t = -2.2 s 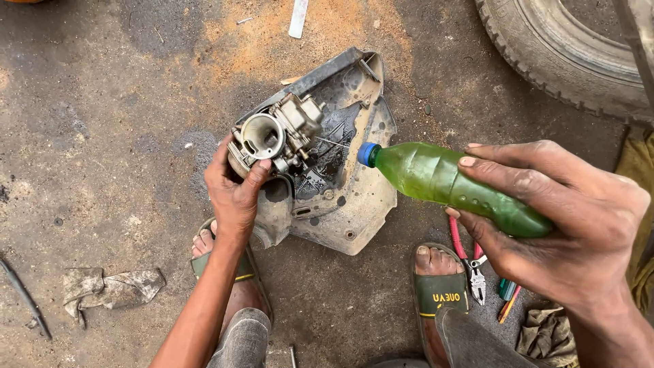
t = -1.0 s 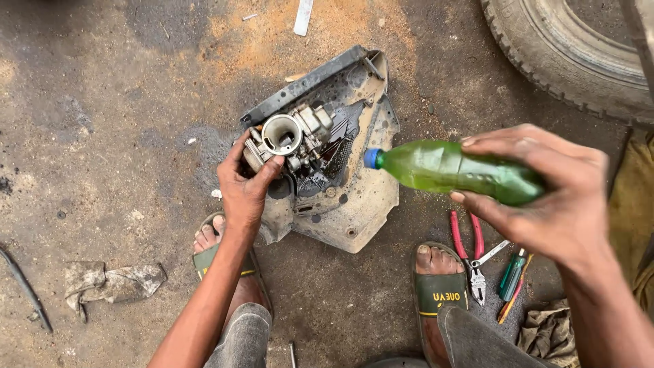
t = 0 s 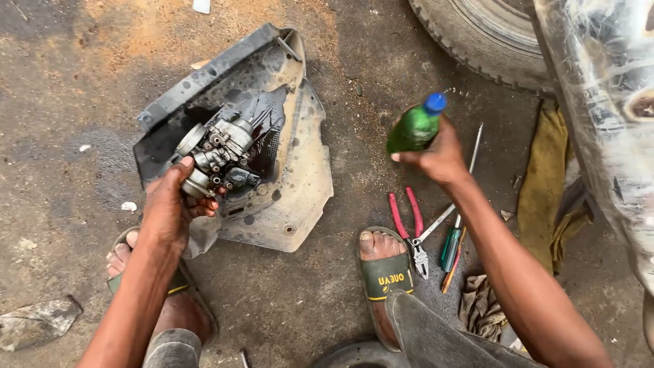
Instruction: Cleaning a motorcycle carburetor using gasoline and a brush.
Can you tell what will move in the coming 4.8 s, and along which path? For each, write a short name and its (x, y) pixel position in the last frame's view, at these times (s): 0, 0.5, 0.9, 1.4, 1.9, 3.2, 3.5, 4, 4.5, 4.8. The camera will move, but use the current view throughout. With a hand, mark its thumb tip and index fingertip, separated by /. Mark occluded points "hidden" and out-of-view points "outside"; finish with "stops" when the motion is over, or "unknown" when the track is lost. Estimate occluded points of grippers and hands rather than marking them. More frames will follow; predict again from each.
metal carburetor: (217, 153) (212, 153) (211, 155) (200, 158) (212, 160) (211, 157) (203, 152) (199, 159) (194, 160) (200, 166)
green plastic bottle with blue cap: (415, 129) (383, 137) (383, 137) (357, 140) (354, 138) (346, 143) stops
yellow and pink toothbrush: (454, 261) (454, 261) (454, 261) (454, 261) (454, 261) (428, 266) (428, 261) (353, 208) (249, 170) (252, 167)
left hand: (188, 160)/(209, 170) (182, 161)/(200, 169) (179, 160)/(200, 171) (170, 168)/(194, 176) (183, 167)/(207, 177) (172, 163)/(198, 173) (167, 158)/(201, 170) (167, 155)/(187, 170) (178, 165)/(165, 165) (176, 157)/(155, 147)
right hand: (393, 161)/(404, 114) (445, 196)/(456, 183) (434, 208)/(438, 198) (346, 161)/(342, 129) (350, 167)/(364, 125) (442, 247)/(444, 234) (439, 250)/(445, 234) (361, 228)/(356, 199) (292, 186)/(266, 172) (286, 185)/(266, 169)

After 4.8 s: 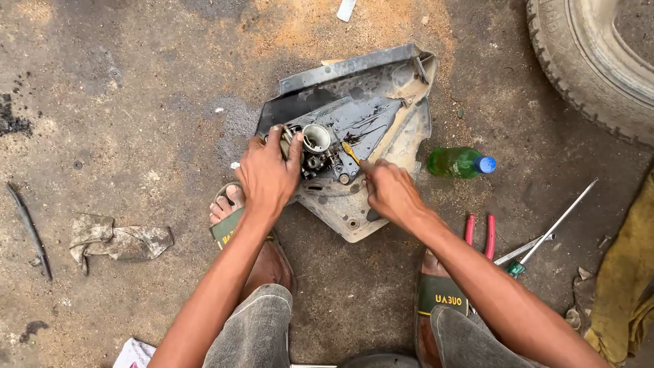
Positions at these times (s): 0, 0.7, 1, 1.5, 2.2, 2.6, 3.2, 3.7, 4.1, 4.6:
metal carburetor: (312, 149) (313, 149) (314, 146) (311, 142) (327, 145) (332, 158) (327, 147) (312, 143) stops
yellow and pink toothbrush: (358, 162) (337, 186) (337, 167) (371, 142) (363, 164) (386, 168) (361, 171) (359, 161) (352, 175) (336, 171)
left hand: (297, 137)/(279, 124) (305, 124)/(298, 124) (296, 122)/(293, 125) (288, 117)/(287, 121) (306, 120)/(310, 120) (322, 158)/(321, 149) (342, 149)/(293, 98) (304, 160)/(314, 118) (317, 123)/(298, 111) (305, 124)/(287, 123)
right hand: (378, 185)/(362, 166) (335, 187)/(331, 163) (329, 174)/(327, 157) (368, 160)/(364, 152) (360, 169)/(353, 148) (383, 185)/(377, 165) (372, 189)/(361, 171) (378, 181)/(358, 160) (359, 186)/(349, 164) (347, 189)/(336, 164)

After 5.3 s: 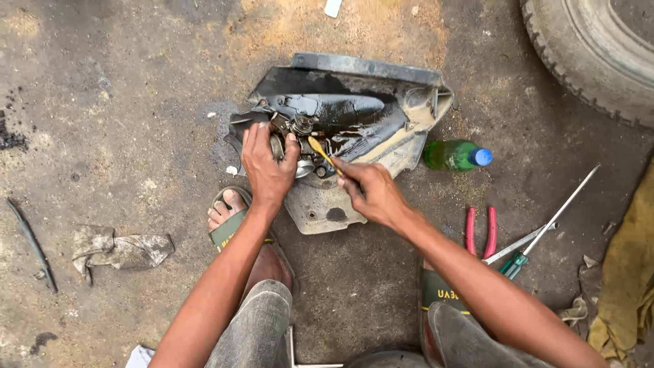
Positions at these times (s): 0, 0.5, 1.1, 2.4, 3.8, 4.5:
yellow and pink toothbrush: (335, 169) (337, 180) (338, 184) (323, 157) (347, 151) (294, 153)
right hand: (344, 184)/(334, 160) (343, 190)/(336, 167) (338, 185)/(334, 161) (330, 166)/(323, 141) (358, 173)/(342, 149) (320, 182)/(307, 156)

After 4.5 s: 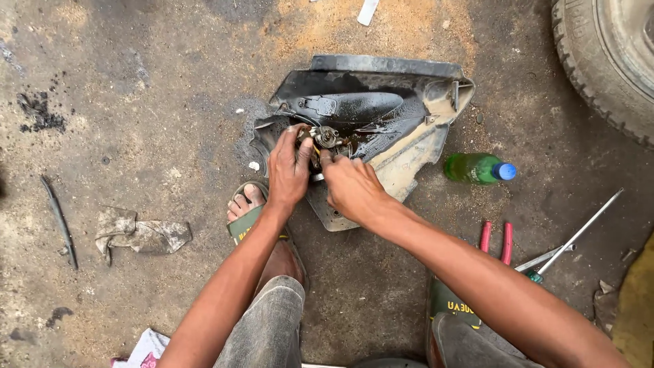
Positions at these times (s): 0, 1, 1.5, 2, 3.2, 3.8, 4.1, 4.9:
metal carburetor: (327, 146) (338, 161) (332, 156) (332, 164) (341, 164) (345, 163) (337, 159) (339, 151)
yellow and pink toothbrush: (318, 154) (346, 190) (346, 185) (396, 191) (355, 200) (401, 175) (390, 167) (402, 170)
dusty grey plastic motorcycle side panel: (366, 133) (377, 148) (371, 152) (371, 152) (371, 152) (371, 152) (371, 152) (376, 143)
left hand: (313, 139)/(304, 127) (323, 150)/(319, 138) (316, 144)/(310, 135) (314, 144)/(307, 134) (323, 140)/(321, 140) (320, 133)/(318, 137) (343, 173)/(313, 139) (341, 181)/(327, 119)
right hand: (341, 185)/(330, 158) (371, 219)/(355, 180) (379, 217)/(355, 179) (401, 207)/(387, 186) (377, 233)/(363, 204) (406, 197)/(398, 170) (414, 190)/(403, 179) (436, 194)/(436, 168)

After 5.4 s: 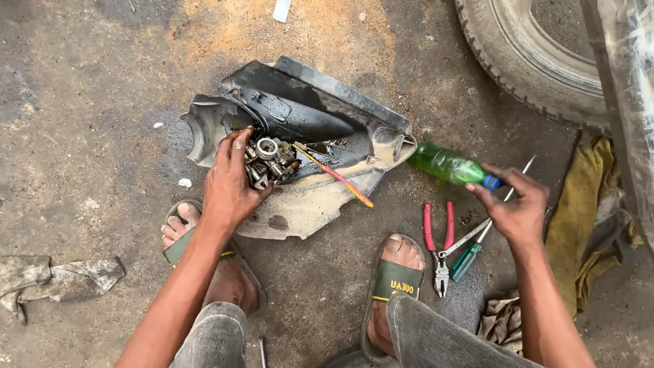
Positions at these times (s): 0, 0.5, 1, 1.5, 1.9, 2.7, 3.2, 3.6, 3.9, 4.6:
green plastic bottle with blue cap: (453, 167) (498, 135) stops
yellow and pink toothbrush: (334, 175) (334, 175) (334, 175) (343, 165) (310, 152) (316, 152) (352, 174) (325, 160) (310, 174) (277, 169)
left hand: (271, 183)/(249, 125) (271, 182)/(249, 123) (279, 185)/(240, 116) (240, 175)/(254, 111) (251, 176)/(242, 102) (255, 189)/(254, 106) (255, 191)/(260, 110) (252, 193)/(263, 113) (253, 196)/(259, 115) (252, 182)/(254, 117)
right hand: (471, 187)/(484, 166) (509, 138)/(522, 131) (380, 194)/(390, 177) (360, 188)/(340, 167) (339, 161)/(322, 151) (349, 153)/(324, 143) (374, 169)/(348, 154) (348, 169)/(341, 157) (330, 173)/(324, 168) (310, 198)/(292, 183)

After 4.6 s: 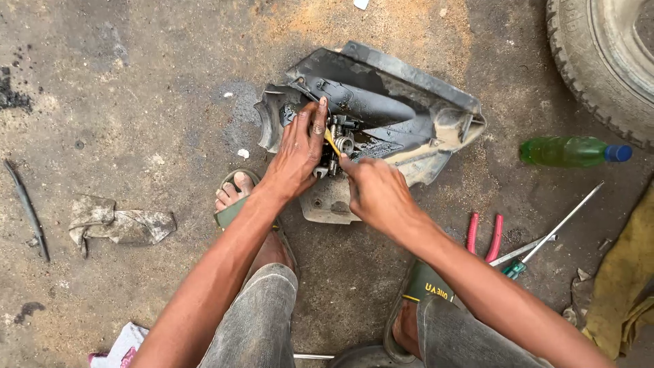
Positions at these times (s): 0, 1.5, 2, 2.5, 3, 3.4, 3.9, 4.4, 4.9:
yellow and pink toothbrush: (338, 153) (333, 131) (361, 191) (353, 188) (345, 173) (369, 194) (409, 210) (442, 218) (442, 218)
left hand: (304, 164)/(322, 99) (307, 166)/(316, 102) (306, 169)/(315, 103) (313, 178)/(311, 101) (314, 179)/(309, 102) (313, 178)/(310, 105) (314, 181)/(310, 105) (315, 180)/(309, 103) (303, 180)/(314, 110)
right hand: (361, 187)/(346, 170) (362, 165)/(342, 141) (373, 210)/(357, 185) (362, 201)/(349, 179) (373, 211)/(352, 182) (380, 198)/(364, 184) (421, 227)/(411, 208) (441, 103)/(437, 98) outside

